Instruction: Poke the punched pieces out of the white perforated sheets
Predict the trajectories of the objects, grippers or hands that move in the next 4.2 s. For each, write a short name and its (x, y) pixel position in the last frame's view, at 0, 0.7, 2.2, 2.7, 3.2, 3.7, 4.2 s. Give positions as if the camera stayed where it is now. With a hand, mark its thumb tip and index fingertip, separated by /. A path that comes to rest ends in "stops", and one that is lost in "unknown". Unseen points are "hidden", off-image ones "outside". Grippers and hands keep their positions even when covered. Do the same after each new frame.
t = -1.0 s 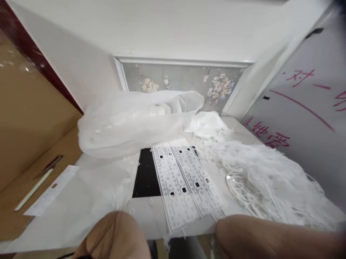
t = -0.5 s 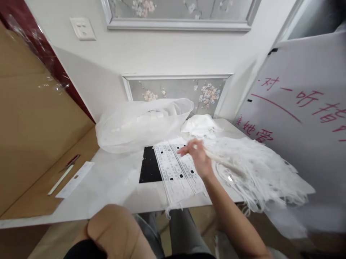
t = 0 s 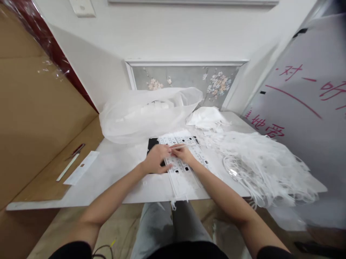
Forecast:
white pen-shaped poking tool: (177, 147) (175, 152) (176, 157) (173, 167) (175, 165) (176, 152) (178, 167)
right hand: (168, 150)/(169, 151) (166, 156)/(166, 156) (166, 158)/(165, 159) (167, 162)/(165, 161) (170, 157)/(165, 157) (168, 155)/(166, 156) (169, 161)/(167, 161)

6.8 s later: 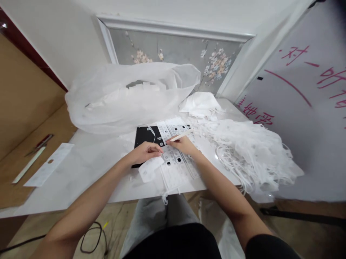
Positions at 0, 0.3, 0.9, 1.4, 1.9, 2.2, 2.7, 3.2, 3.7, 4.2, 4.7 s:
white pen-shaped poking tool: (177, 137) (177, 138) (175, 151) (194, 135) (207, 137) (218, 138) (185, 137) (182, 138) (210, 124) (236, 131) (234, 131)
white punched-out strip with square hole: (151, 168) (150, 168) (149, 170) (150, 169) (151, 169) (153, 165) (155, 164) (155, 164) (154, 155) (169, 158) (173, 155)
left hand: (162, 155)/(163, 155) (157, 151)/(164, 148) (157, 152)/(165, 148) (157, 152)/(166, 147) (159, 150)/(165, 146) (165, 152)/(164, 140) (166, 150)/(162, 142) (166, 148)/(159, 144) (158, 137)/(159, 146) (187, 149)/(188, 149) unknown
right hand: (168, 142)/(167, 142) (168, 142)/(167, 143) (169, 146)/(165, 147) (187, 128)/(183, 127) unknown

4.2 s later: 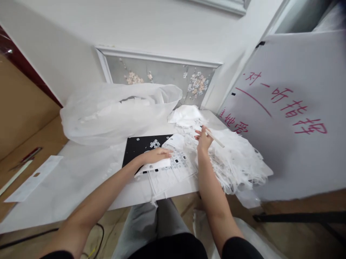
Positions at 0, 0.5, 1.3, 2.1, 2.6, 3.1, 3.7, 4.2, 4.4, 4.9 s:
white pen-shaped poking tool: (214, 139) (213, 138) (180, 139) (171, 143) (174, 145) (175, 155) (175, 147) (173, 154) (185, 141) (232, 138)
white punched-out strip with square hole: (156, 165) (159, 162) (165, 159) (166, 164) (167, 166) (166, 166) (167, 163) (166, 163) (165, 161) (165, 155)
right hand: (204, 127)/(202, 126) (204, 128)/(203, 128) (171, 138)/(169, 137) (165, 146)/(164, 148) (166, 148)/(164, 150) (165, 152)/(163, 152) (165, 148)/(165, 151) (166, 148)/(164, 146) (178, 133)/(175, 131) (227, 123)/(226, 121)

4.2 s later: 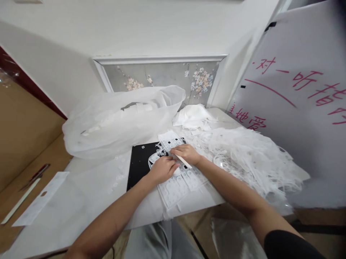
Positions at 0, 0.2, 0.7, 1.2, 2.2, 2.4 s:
white pen-shaped poking tool: (183, 160) (194, 144) (251, 138) (252, 137) (188, 143) (191, 140)
white punched-out strip with square hole: (176, 172) (175, 170) (174, 163) (169, 161) (170, 166) (162, 162)
left hand: (179, 164)/(177, 166) (178, 162)/(176, 166) (176, 157)/(172, 163) (170, 154)/(170, 157) (172, 155)/(170, 157) (160, 146)/(160, 155)
right hand: (174, 155)/(172, 152) (186, 137)/(182, 135) (243, 120)/(241, 117) (239, 122)/(237, 120) (179, 147)/(175, 148) (188, 135)/(185, 138)

